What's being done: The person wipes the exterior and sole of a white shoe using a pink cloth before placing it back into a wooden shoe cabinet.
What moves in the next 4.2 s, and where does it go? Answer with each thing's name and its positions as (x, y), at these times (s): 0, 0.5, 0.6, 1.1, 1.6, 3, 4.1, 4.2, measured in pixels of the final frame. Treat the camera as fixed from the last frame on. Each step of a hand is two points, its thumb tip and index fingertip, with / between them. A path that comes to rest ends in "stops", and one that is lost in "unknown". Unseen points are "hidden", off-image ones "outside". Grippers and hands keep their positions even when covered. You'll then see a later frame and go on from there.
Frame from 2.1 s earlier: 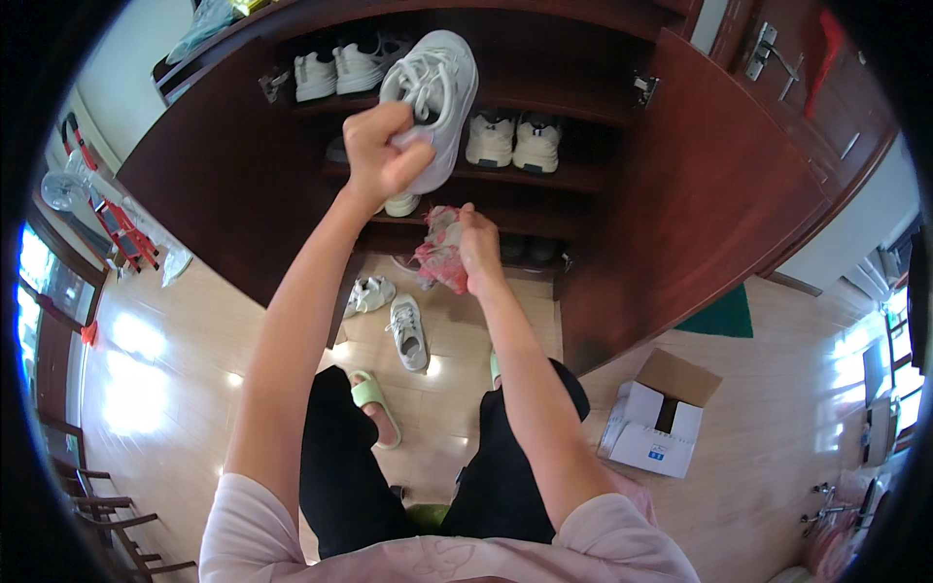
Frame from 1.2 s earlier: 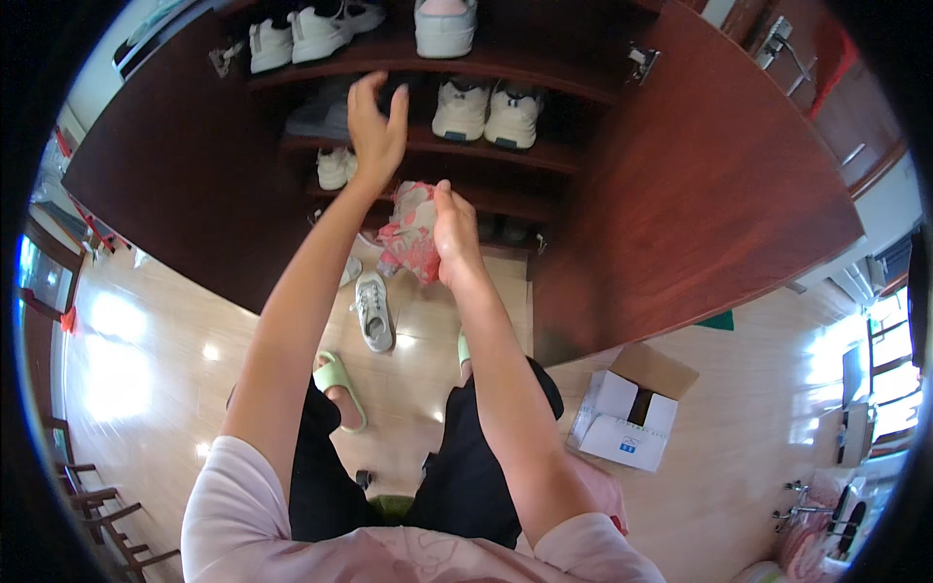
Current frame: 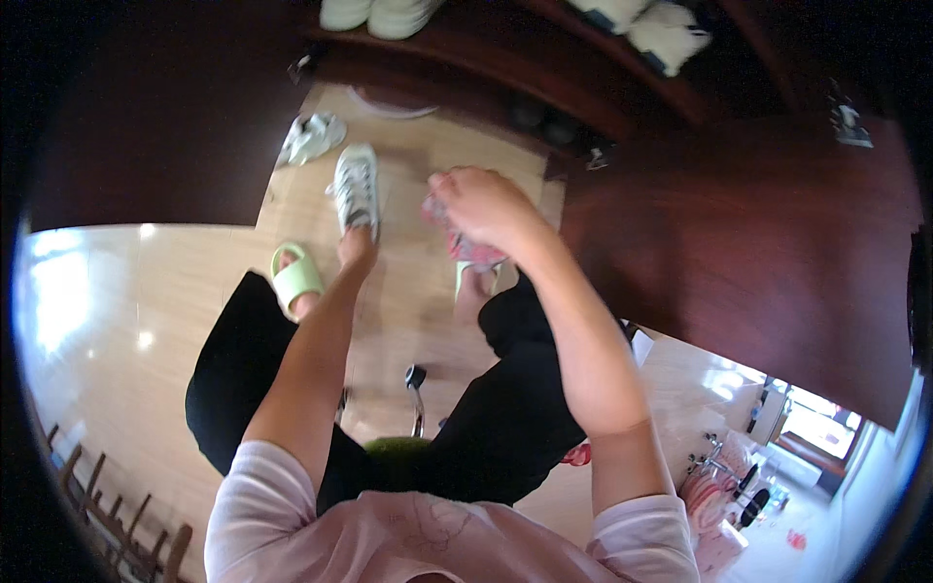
white sneaker with pink heel: hidden hidden hidden hidden hidden (537, 133) (485, 129) (485, 129)
pink and grey cloth: (464, 233) (447, 235) (438, 244) (386, 251) (359, 258) (488, 188) (475, 167) (475, 166)
dark wooden cabinet door: (168, 124) (152, 74) (130, 97) (157, 351) (212, 266) hidden hidden hidden
left hand: (371, 242)/(369, 234) (302, 173)/(284, 182) (248, 175)/(231, 196) (239, 146)/(203, 133) (318, 80)/(272, 77) (465, 197)/(467, 189) (441, 185)/(444, 180) (441, 185)/(443, 179)
right hand: (434, 181)/(444, 207) (421, 160)/(431, 183) (402, 172)/(415, 186) (339, 203)/(350, 161) (322, 205)/(339, 194) (512, 169)/(526, 161) (477, 145)/(502, 131) (476, 145)/(503, 130)

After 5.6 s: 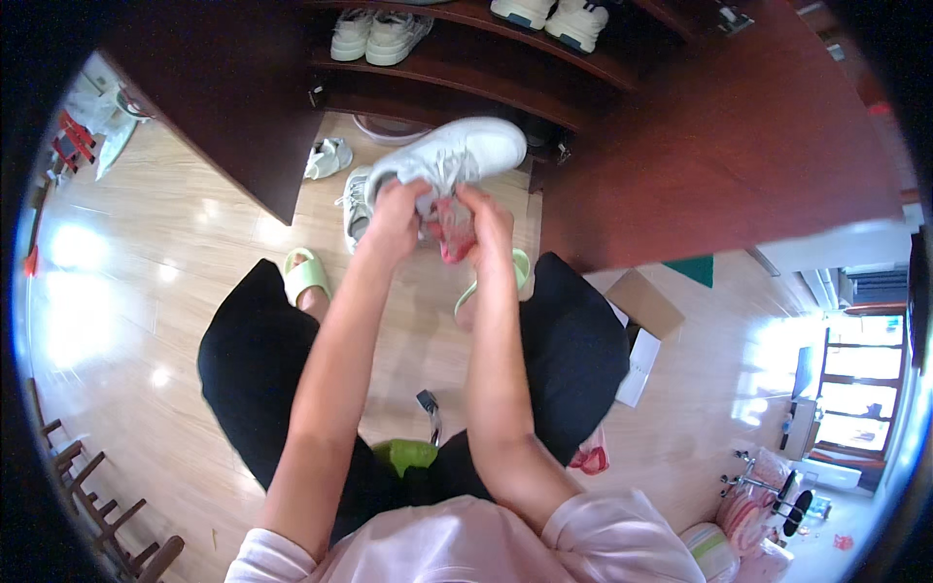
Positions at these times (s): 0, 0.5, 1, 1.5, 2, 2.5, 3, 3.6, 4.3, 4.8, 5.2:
white sneaker with pink heel: (449, 157) (380, 111) (335, 92) (300, 102) (336, 165) (315, 132) (297, 122) (315, 192) (344, 225) (354, 223) (336, 215)
pink and grey cloth: (453, 229) (463, 87) (365, 95) (360, 101) (398, 129) (463, 73) (356, 119) (331, 148) (364, 155) (355, 146) (355, 144)
left hand: (433, 184)/(436, 173) (360, 111)/(375, 105) (312, 85)/(331, 85) (289, 91)/(312, 98) (328, 119)/(331, 133) (301, 116)/(299, 118) (279, 100)/(282, 107) (286, 96)/(292, 114) (309, 89)/(331, 117) (309, 100)/(339, 137) (288, 100)/(321, 143)
right hand: (469, 188)/(462, 195) (437, 121)/(425, 64) (349, 111)/(340, 74) (346, 102)/(340, 75) (442, 60)/(431, 75) (427, 112)/(476, 72) (354, 172)/(358, 110) (342, 177)/(333, 140) (346, 149)/(367, 96) (356, 125)/(376, 83) (346, 128)/(353, 109)

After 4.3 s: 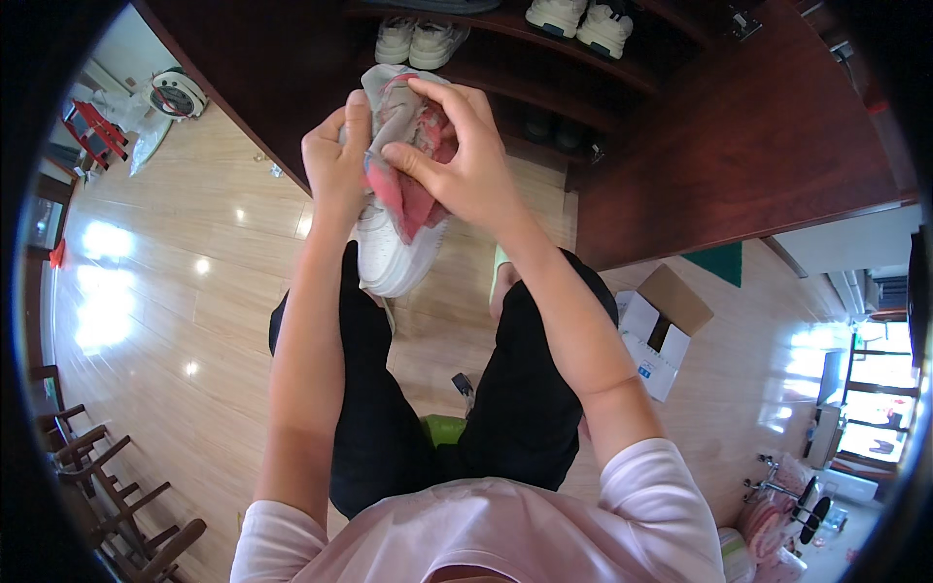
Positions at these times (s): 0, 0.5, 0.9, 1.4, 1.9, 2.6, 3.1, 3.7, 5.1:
white sneaker with pink heel: (391, 211) (402, 207) (388, 199) (376, 207) (385, 190) (382, 194) (356, 187) stops
pink and grey cloth: (410, 150) (400, 143) (399, 141) (369, 163) (401, 145) (484, 101) (490, 95) (463, 98) (466, 106)
left hand: (355, 94)/(374, 119) (358, 104)/(384, 136) (340, 103)/(369, 141) (332, 100)/(356, 133) (352, 102)/(366, 119) (346, 112)/(356, 135) (321, 110)/(324, 132) (327, 107)/(330, 128) (317, 108)/(323, 131)
right hand: (394, 145)/(409, 100) (401, 125)/(415, 89) (392, 128)/(396, 111) (381, 144)/(391, 134) (409, 116)/(413, 111) (489, 79)/(467, 72) (541, 69)/(477, 57) (448, 89)/(442, 89) (493, 91)/(482, 81)

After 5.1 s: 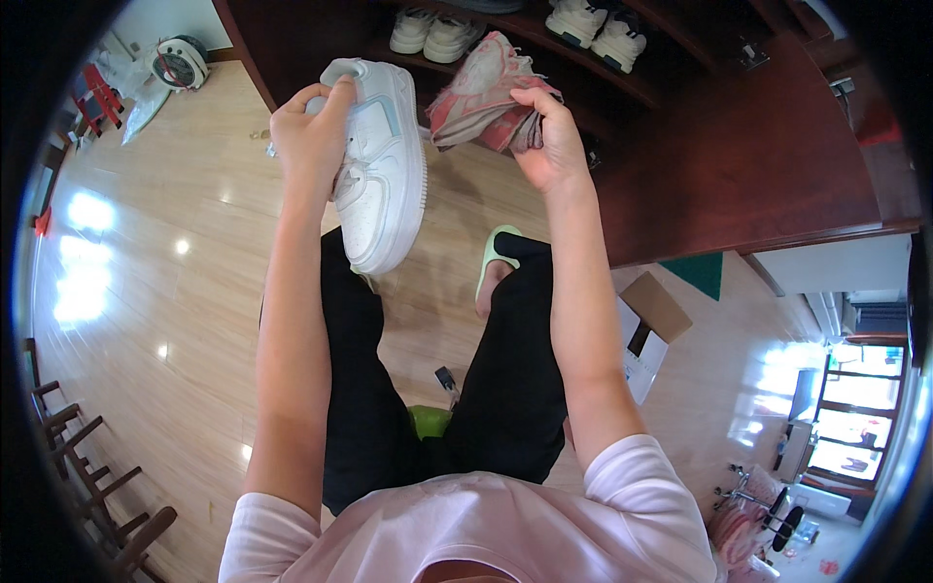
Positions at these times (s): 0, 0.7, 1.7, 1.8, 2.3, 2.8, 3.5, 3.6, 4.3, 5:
white sneaker with pink heel: (379, 163) (368, 166) (397, 203) (398, 200) (401, 203) (417, 189) (434, 197) (433, 196) (423, 205) (369, 197)
pink and grey cloth: (488, 99) (450, 108) (447, 121) (461, 126) (496, 147) (516, 132) (464, 139) (463, 139) (463, 138) (456, 124)
left hand: (347, 79)/(347, 105) (355, 83)/(349, 110) (419, 125)/(428, 110) (420, 127)/(428, 113) (428, 110)/(432, 114) (441, 102)/(431, 113) (435, 107)/(441, 115) (431, 107)/(439, 115) (425, 117)/(432, 127) (361, 102)/(367, 110)
right hand: (518, 88)/(507, 77) (481, 88)/(465, 65) (479, 141)/(484, 128) (490, 124)/(492, 130) (521, 124)/(511, 122) (556, 88)/(535, 94) (460, 108)/(451, 112) (461, 105)/(453, 112) (461, 120)/(456, 94) (546, 121)/(569, 62)

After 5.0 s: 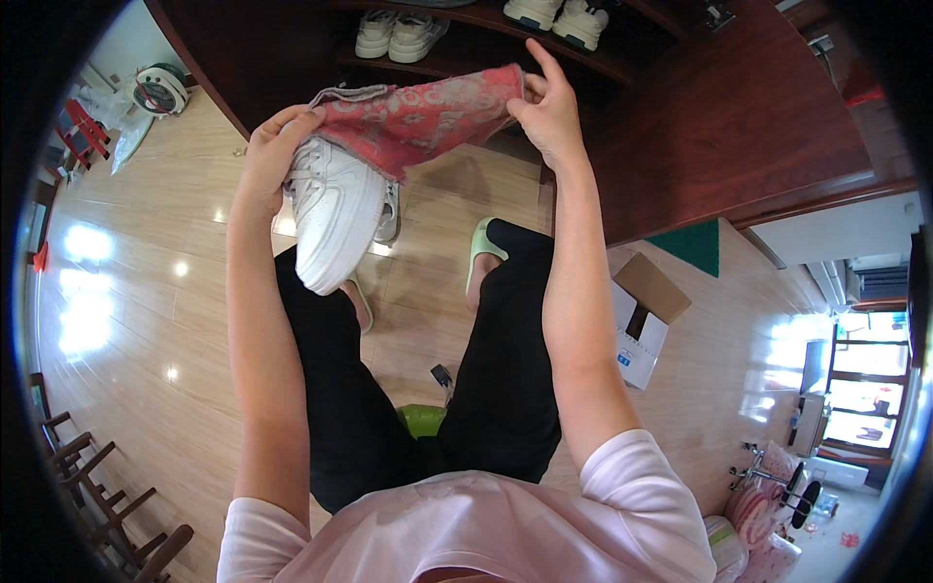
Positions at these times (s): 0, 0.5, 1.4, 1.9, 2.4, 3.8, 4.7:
white sneaker with pink heel: (337, 201) (325, 203) (344, 205) (364, 199) (372, 177) stops
pink and grey cloth: (415, 120) (398, 131) (495, 136) (390, 160) (392, 149) (447, 125) (368, 135)
left hand: (319, 109)/(327, 116) (302, 112)/(314, 124) (339, 153)/(319, 139) (350, 160)/(351, 139) (350, 143)/(352, 126) (339, 147)/(342, 135) (338, 139)/(347, 116)
right hand: (508, 105)/(527, 44) (508, 109)/(497, 79) (516, 78)/(512, 81) (389, 131)/(387, 108) (391, 124)/(411, 91) (435, 75)/(472, 78) (373, 180)/(384, 117)

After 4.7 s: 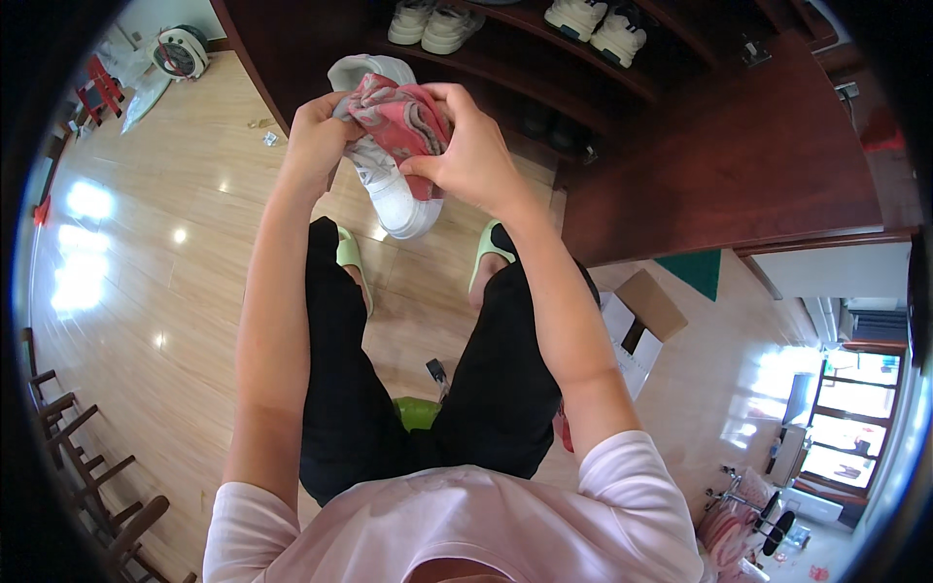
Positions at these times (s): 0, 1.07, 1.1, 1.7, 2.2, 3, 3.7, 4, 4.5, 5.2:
white sneaker with pink heel: (389, 163) (406, 139) (411, 138) (394, 142) (404, 148) (418, 160) (407, 159) (388, 149) (391, 137) (406, 132)
pink and grey cloth: (401, 122) (455, 121) (462, 120) (424, 118) (432, 113) (480, 68) (454, 81) (424, 116) (432, 99) (485, 111)
left hand: (367, 122)/(378, 100) (380, 118)/(386, 100) (381, 117)/(388, 100) (389, 86)/(390, 102) (388, 79)/(396, 96) (415, 102)/(410, 118) (389, 90)/(396, 111) (375, 83)/(382, 102) (367, 77)/(379, 102) (396, 83)/(384, 102)
right hand: (400, 168)/(419, 106) (452, 75)/(458, 82) (461, 72)/(457, 83) (407, 94)/(445, 85) (409, 93)/(450, 86) (461, 49)/(487, 59) (435, 61)/(463, 62) (406, 98)/(439, 98) (412, 94)/(447, 94) (468, 69)/(485, 68)

